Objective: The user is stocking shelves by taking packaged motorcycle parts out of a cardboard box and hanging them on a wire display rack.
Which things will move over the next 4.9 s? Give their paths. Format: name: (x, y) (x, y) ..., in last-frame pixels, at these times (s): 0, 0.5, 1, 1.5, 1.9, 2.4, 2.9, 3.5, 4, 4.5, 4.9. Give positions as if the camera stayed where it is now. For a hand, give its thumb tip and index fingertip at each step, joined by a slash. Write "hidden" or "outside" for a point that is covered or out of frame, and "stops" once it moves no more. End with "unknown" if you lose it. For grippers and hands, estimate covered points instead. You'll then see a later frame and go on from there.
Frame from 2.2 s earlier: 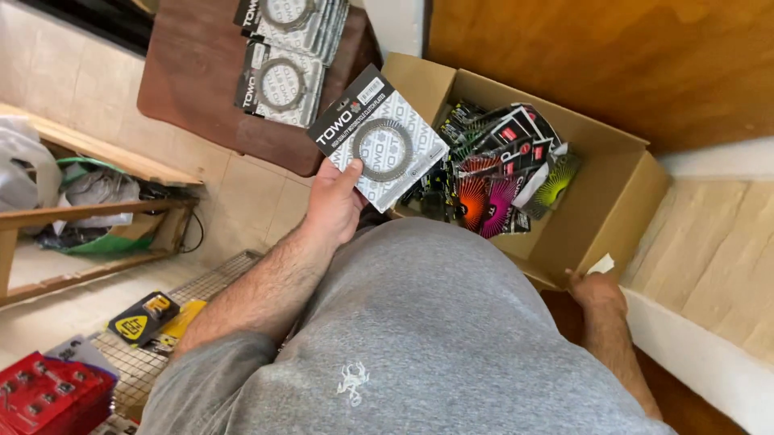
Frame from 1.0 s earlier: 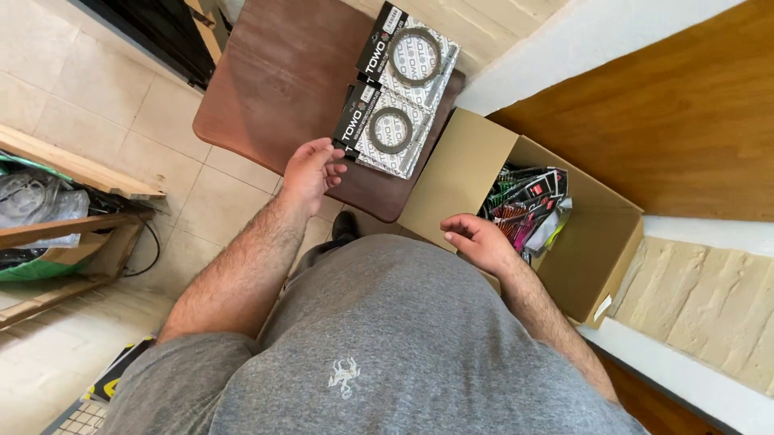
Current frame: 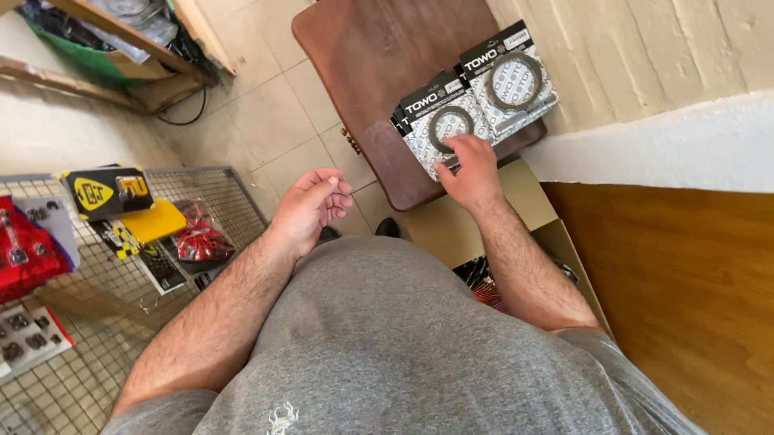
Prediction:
TOWO clutch plate pack with thick dark ring: (445, 126) (441, 130) (348, 189) (242, 261) (230, 293) (206, 330) (212, 347) (200, 384) (197, 378) (127, 427) (104, 433)
left hand: (335, 180)/(338, 174) (304, 204)/(309, 198) (343, 206)/(345, 195) (208, 296)/(202, 272) (190, 327)/(193, 307) (195, 372)/(205, 368) (198, 394)/(197, 380) (190, 427)/(196, 420) (178, 424)/(184, 417) outside outside
right hand: (439, 166)/(444, 143) (424, 169)/(437, 147) (335, 257)/(354, 221) (319, 229)/(309, 227) (290, 257)/(284, 258) (212, 299)/(211, 302) (207, 315)/(207, 319) (188, 360)/(192, 361) (184, 357)/(186, 358) (111, 411)/(105, 409) (197, 344)/(191, 332)

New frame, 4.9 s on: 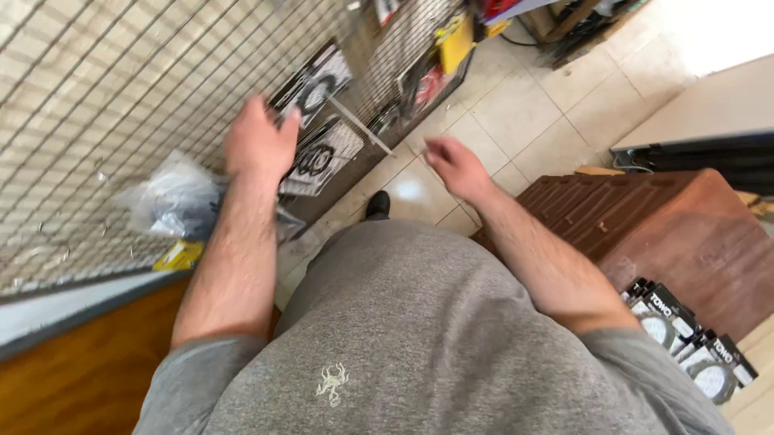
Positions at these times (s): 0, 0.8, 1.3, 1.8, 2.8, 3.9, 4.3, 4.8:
TOWO clutch plate pack: (716, 372) (716, 372) (721, 384) (690, 293) (415, 187) (343, 112) (309, 97) (306, 74)
left hand: (297, 113)/(273, 111) (623, 321)/(626, 311) (642, 347)/(639, 341) (677, 304)/(670, 309) (395, 203)/(388, 210) (312, 127)/(306, 149) (278, 111)/(282, 124) (461, 220)/(469, 207)
right hand: (425, 157)/(426, 143) (683, 396)/(723, 424) (686, 375)/(699, 389) (710, 357)/(750, 355) (444, 182)/(441, 174) (370, 102)/(369, 98) (339, 84)/(339, 69) (529, 236)/(533, 226)

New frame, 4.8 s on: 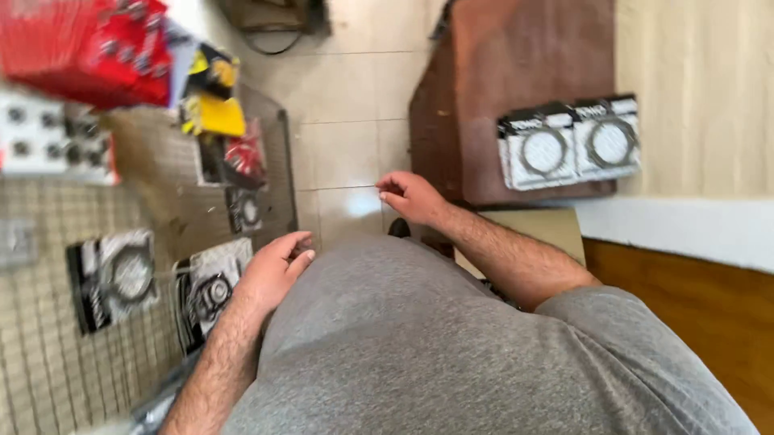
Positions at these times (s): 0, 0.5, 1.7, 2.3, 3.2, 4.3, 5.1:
TOWO clutch plate pack: (607, 137) (607, 137) (514, 124) (294, 236) (247, 256) (125, 278) (125, 283)
left hand: (307, 252)/(309, 233) (495, 179)/(498, 168) (523, 158)/(525, 142) (278, 285)/(274, 288) (234, 291)/(234, 300) (108, 331)/(112, 330) (369, 231)/(373, 217)
right hand: (382, 195)/(378, 185) (594, 173)/(627, 157) (550, 171)/(572, 150) (314, 229)/(295, 205) (256, 243)/(237, 228) (144, 256)/(118, 235) (487, 191)/(495, 178)

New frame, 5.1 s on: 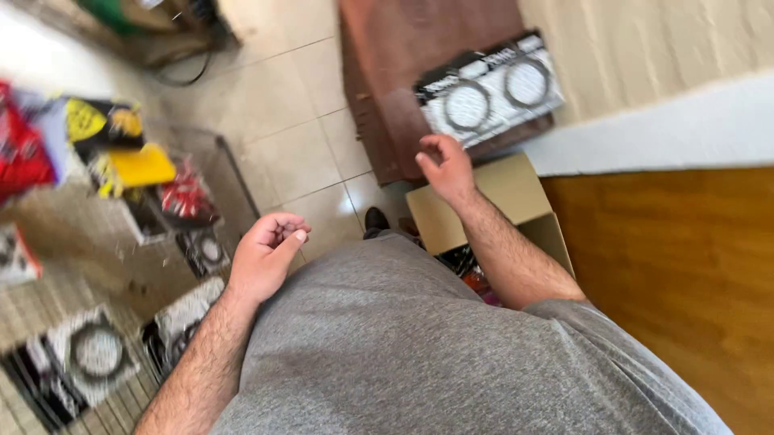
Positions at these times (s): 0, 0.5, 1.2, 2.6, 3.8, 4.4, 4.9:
TOWO clutch plate pack: (79, 360) (79, 360) (79, 360) (79, 360) (79, 360) (75, 360) (103, 350)
TOWO clutch plate pack: (462, 101) (461, 110) (449, 178) (446, 128) hidden hidden hidden
left hand: (301, 235)/(301, 220) (418, 164)/(414, 155) (444, 183)/(454, 171) (350, 187)/(344, 154) (91, 399)/(78, 413) (91, 399)/(68, 409) (112, 391)/(107, 402)
right hand: (418, 157)/(422, 142) (455, 148)/(468, 135) (486, 243)/(491, 235) (477, 127)/(482, 114) (75, 335)/(26, 328) (66, 347)/(16, 342) (82, 327)/(73, 322)

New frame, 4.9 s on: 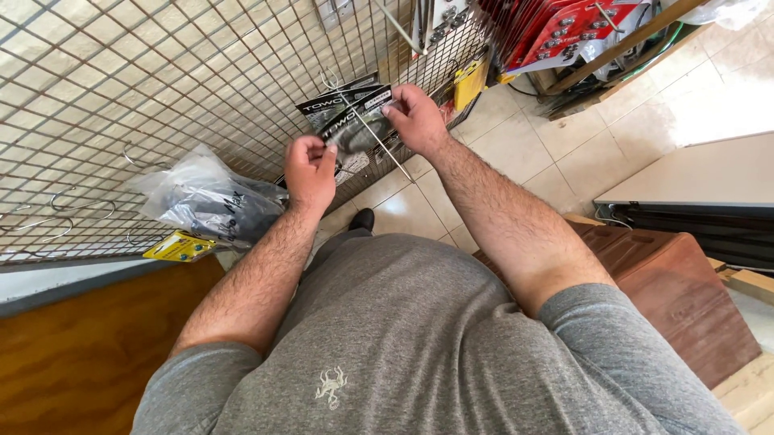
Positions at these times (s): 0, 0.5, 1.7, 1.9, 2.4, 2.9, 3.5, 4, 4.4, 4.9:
TOWO clutch plate pack: (335, 104) (335, 104) (335, 104) (335, 104) (335, 104) (352, 111) (397, 172) (440, 208) (460, 123) (429, 104)
TOWO clutch plate pack: (359, 126) (420, 190) (425, 121) (384, 68) (335, 24) stops
left hand: (333, 148)/(321, 146) (395, 219)/(391, 207) (374, 122)/(359, 146) (336, 72)/(320, 101) (286, 54)/(265, 36) (318, 132)/(298, 113) (372, 190)/(366, 185) (411, 221)/(405, 218) (403, 135)/(389, 142) (376, 106)/(361, 119)
right hand: (386, 110)/(389, 102) (443, 174)/(444, 173) (473, 59)/(471, 64) (431, 14)/(430, 25) outside (386, 103)/(380, 84) (424, 150)/(425, 146) (470, 186)/(471, 182) (512, 63)/(508, 60) (476, 39)/(473, 38)

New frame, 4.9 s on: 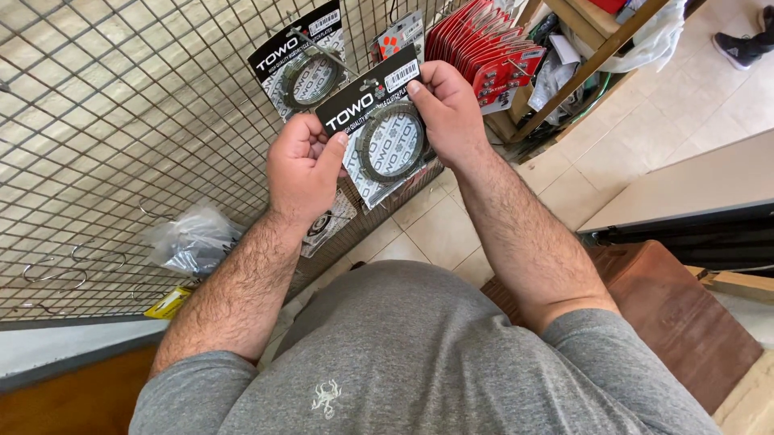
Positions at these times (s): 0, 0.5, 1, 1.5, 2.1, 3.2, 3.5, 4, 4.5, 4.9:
TOWO clutch plate pack with thick dark ring: (324, 155) (324, 155) (324, 155) (374, 207) (409, 205) (363, 126) (325, 89) (340, 79) hidden hidden
TOWO clutch plate pack: (382, 130) (311, 78) (306, 76) (306, 76) (306, 76) (306, 76) (306, 76) hidden hidden hidden
left hand: (342, 136)/(331, 146) (279, 86)/(271, 94) (299, 177)/(282, 166) (356, 219)/(353, 216) (377, 216)/(377, 220) (327, 126)/(307, 147) (294, 91)/(281, 107) (389, 209)/(382, 207) (541, 306)/(547, 301) (606, 390)/(604, 364)
right hand: (411, 84)/(409, 84) (342, 40)/(341, 41) (354, 146)/(344, 119) (396, 190)/(396, 189) (438, 180)/(437, 178) (395, 92)/(395, 91) (356, 54)/(358, 52) (440, 196)/(445, 188) (616, 420)/(644, 432) (610, 418)/outside

